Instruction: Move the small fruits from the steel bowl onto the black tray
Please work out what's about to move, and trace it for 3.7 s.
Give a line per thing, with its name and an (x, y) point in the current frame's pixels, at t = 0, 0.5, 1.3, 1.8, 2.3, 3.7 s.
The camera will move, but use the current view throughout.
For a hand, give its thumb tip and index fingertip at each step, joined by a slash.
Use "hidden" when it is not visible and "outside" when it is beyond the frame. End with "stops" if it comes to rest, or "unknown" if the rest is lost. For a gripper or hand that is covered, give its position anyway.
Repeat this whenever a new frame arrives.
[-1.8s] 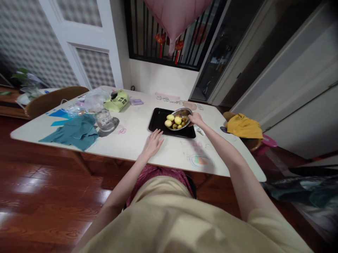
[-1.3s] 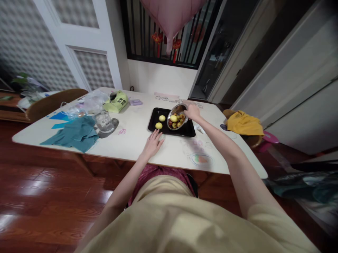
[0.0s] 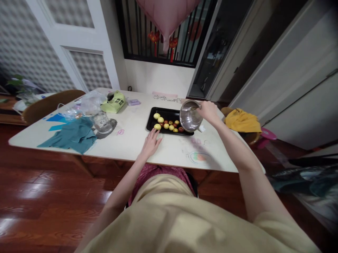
steel bowl: (191, 116) (190, 129) (173, 146) stops
small mottled brown-yellow fruit: hidden hidden (180, 128) (181, 127) (174, 145) (172, 145)
left hand: (161, 138)/(160, 131) (158, 136)/(158, 127) (158, 142)/(166, 134) (159, 143)/(167, 135) (160, 143)/(167, 138) (160, 143)/(167, 139)
right hand: (199, 109)/(199, 108) (202, 123)/(198, 122) (184, 128)/(182, 127) (180, 130)/(177, 126) (174, 148)/(170, 143) (173, 147)/(169, 140)

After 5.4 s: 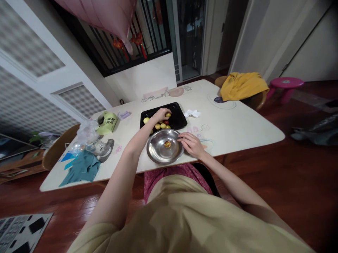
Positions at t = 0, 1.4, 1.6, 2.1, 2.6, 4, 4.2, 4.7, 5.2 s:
small spotted yellow fruit: (168, 115) (161, 144) stops
small green-yellow fruit: (168, 127) (168, 127) (168, 127) (168, 127) (168, 127) (170, 135) (171, 144) (167, 149) (162, 156)
left hand: (169, 116)/(172, 114) (161, 149)/(163, 143) (161, 146)/(162, 141) (142, 143)/(146, 141) (148, 147)/(154, 144) stops
right hand: (181, 141)/(176, 142) (181, 142)/(176, 143) (182, 142)/(176, 143) (185, 140)/(178, 141) (171, 124)/(172, 126) (173, 137)/(173, 133) (175, 148)/(173, 143) (174, 152)/(173, 145) (171, 148)/(173, 145)

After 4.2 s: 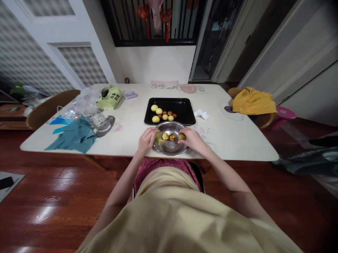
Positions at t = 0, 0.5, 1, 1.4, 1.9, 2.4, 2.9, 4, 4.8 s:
small green-yellow fruit: (182, 137) (177, 140) (180, 146) stops
small mottled red-brown fruit: (160, 116) (160, 116) (160, 116) (160, 116) (160, 116) (158, 116) (161, 122) (165, 144) (166, 144)
left hand: (154, 133)/(160, 132) (154, 134)/(160, 132) (153, 134)/(159, 132) (152, 128)/(156, 127) (160, 118)/(162, 115) (158, 120)/(159, 116) (164, 126)/(163, 121) (164, 141)/(164, 142) (160, 120)/(164, 118)
right hand: (178, 141)/(178, 136) (175, 145)/(176, 139) (175, 141)/(177, 138) (186, 146)/(180, 140) (184, 143)/(178, 141) (184, 143)/(179, 142) stops

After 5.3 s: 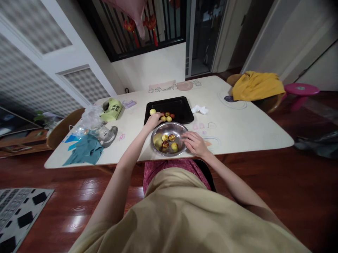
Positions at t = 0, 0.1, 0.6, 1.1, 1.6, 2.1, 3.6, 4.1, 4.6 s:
small yellow fruit: (163, 119) (163, 119) (163, 116) (177, 133) (178, 138) stops
left hand: (163, 120)/(165, 118) (164, 121)/(165, 117) (164, 120)/(166, 115) (176, 137)/(180, 133) (178, 141)/(181, 137) (170, 133)/(170, 128) (152, 136)/(158, 133) stops
right hand: (184, 142)/(180, 142) (184, 142)/(180, 143) (185, 142)/(180, 143) (185, 142)/(181, 142) (186, 142)/(181, 142) (186, 142)/(181, 141) (172, 121)/(169, 119) (175, 121)/(171, 121) (177, 119)/(172, 118)

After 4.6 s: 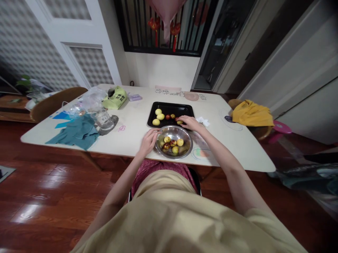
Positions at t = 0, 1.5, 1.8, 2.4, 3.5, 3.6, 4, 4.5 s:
small yellow fruit: (180, 122) (178, 148) stops
small red fruit: (168, 117) (168, 117) (168, 117) (168, 116) (168, 135) (167, 140) (167, 146) (167, 146)
left hand: (157, 134)/(162, 134) (157, 134)/(162, 134) (156, 134)/(162, 134) (166, 120)/(170, 116) (169, 139)/(170, 133) (168, 145)/(170, 139) (166, 151)/(170, 145) (167, 151)/(171, 145)
right hand: (181, 125)/(176, 122) (184, 150)/(180, 151) (191, 146)/(186, 146) (189, 147)/(183, 145) stops

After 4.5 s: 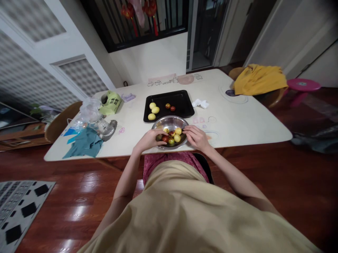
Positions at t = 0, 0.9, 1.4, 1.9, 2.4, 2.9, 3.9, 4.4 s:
small red fruit: (173, 108) (173, 108) (173, 108) (173, 108) (173, 109) (169, 120) (169, 129) (168, 128)
left hand: (167, 143)/(169, 137) (165, 136)/(167, 135) (154, 130)/(159, 129) (154, 130)/(159, 129) (157, 133)/(163, 131) stops
right hand: (186, 135)/(181, 134) (186, 135)/(181, 134) (187, 134)/(182, 134) (177, 111)/(173, 110) (175, 112)/(171, 111) (170, 124)/(166, 120) (172, 129)/(166, 129) (176, 130)/(171, 131)

